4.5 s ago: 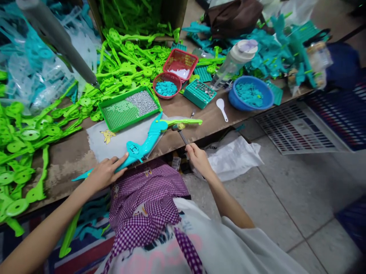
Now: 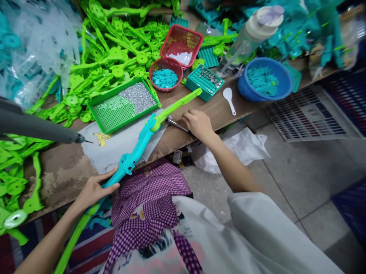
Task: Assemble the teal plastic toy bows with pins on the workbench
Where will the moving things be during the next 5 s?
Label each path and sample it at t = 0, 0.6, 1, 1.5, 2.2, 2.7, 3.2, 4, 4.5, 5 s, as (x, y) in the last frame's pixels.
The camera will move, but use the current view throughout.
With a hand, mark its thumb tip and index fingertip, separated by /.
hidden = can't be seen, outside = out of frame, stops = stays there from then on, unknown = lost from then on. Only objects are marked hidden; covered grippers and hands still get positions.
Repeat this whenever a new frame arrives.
teal toy bow with green limbs: (127, 163) (123, 162) (119, 168) (121, 166) (137, 145) (139, 140) (134, 146) (132, 148) (119, 157) (121, 144)
small hammer with black handle: (188, 131) (188, 129) (210, 142) (177, 145) (183, 136) (131, 178) (122, 174) (108, 182) (62, 166) (70, 158)
thin metal pick tool: (181, 116) (186, 115) stops
left hand: (119, 183)/(118, 168) (116, 185)/(116, 169) (112, 191)/(112, 174) (113, 191)/(115, 174) (126, 162)/(128, 148) (72, 206)/(57, 210) (76, 202)/(76, 209) (76, 202)/(77, 208) (54, 220)/(52, 222) (21, 236)/(25, 226)
right hand: (184, 118)/(183, 119) (181, 130)/(183, 129) (196, 139)/(198, 139) (174, 139)/(173, 144) (190, 133)/(185, 140) (132, 171)/(139, 174) (121, 172)/(129, 172) (96, 188)/(109, 182) (59, 172)/(56, 165) (127, 144)/(124, 142)

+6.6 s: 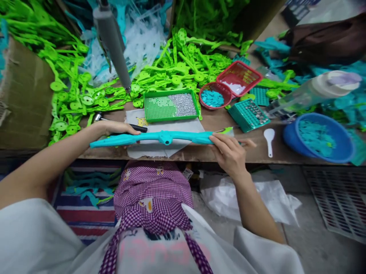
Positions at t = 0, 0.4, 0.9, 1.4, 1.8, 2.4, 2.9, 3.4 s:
teal toy bow with green limbs: (165, 138) (164, 133) (166, 129) (167, 131) (167, 129) (165, 129) (167, 129) (162, 131)
left hand: (141, 133)/(137, 140) (103, 146)/(98, 124) (97, 132)/(90, 125) (92, 129)/(93, 125) (97, 130)/(92, 129) (96, 127)/(88, 125) (92, 130)/(88, 126) (91, 136)/(86, 128)
right hand: (211, 146)/(206, 137) (211, 137)/(207, 130) (213, 132)/(210, 127) unknown

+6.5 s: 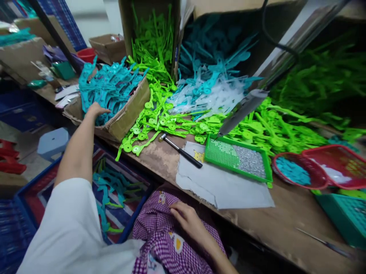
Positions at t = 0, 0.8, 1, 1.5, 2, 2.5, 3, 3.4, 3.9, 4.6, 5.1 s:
teal bow half-shell with wires: hidden (152, 105) (139, 135) (196, 197) (217, 164) (233, 140) (239, 141) (239, 141) (243, 143) (241, 144) (245, 143)
small metal pin piece: hidden hidden hidden hidden hidden hidden hidden hidden hidden (245, 170) (238, 165)
right hand: (171, 206)/(167, 209) (189, 186)/(187, 175) (228, 193)/(246, 183) (240, 215)/(237, 209) unknown

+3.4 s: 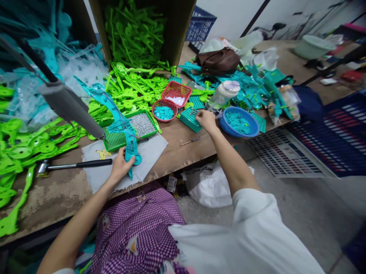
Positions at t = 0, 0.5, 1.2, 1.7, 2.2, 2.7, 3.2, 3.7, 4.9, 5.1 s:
teal bow half-shell with wires: (120, 122) (122, 121) (123, 123) (124, 121) (116, 122) (118, 122) (117, 122) (117, 121) (112, 123) (107, 148)
small metal pin piece: hidden hidden (133, 144) (129, 143) (134, 142) (131, 144) (131, 143) (129, 144) (127, 148) (123, 172)
left hand: (135, 156)/(130, 148) (136, 156)/(131, 149) (135, 157)/(131, 148) (134, 157)/(131, 149) (132, 156)/(128, 149) (133, 157)/(130, 149) (133, 157)/(129, 149) (133, 156)/(129, 149) (130, 158)/(126, 151) (127, 184)/(123, 174)

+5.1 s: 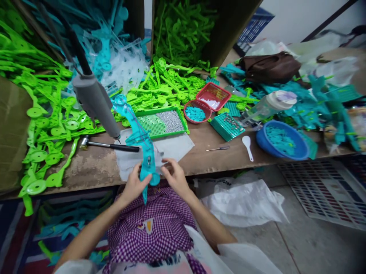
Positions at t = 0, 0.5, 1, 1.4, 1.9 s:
teal bow half-shell with wires: (139, 135) (167, 126) (163, 113) (161, 114) (158, 113)
small metal pin piece: (149, 161) (166, 152) (166, 140) (165, 139) (163, 136)
left hand: (151, 172)/(148, 163) (162, 165)/(163, 154) (160, 145)/(161, 138) stops
right hand: (161, 167)/(161, 159) (167, 160)/(163, 160) (181, 141)/(179, 134) (230, 117)/(228, 116) (225, 123)/(222, 123)

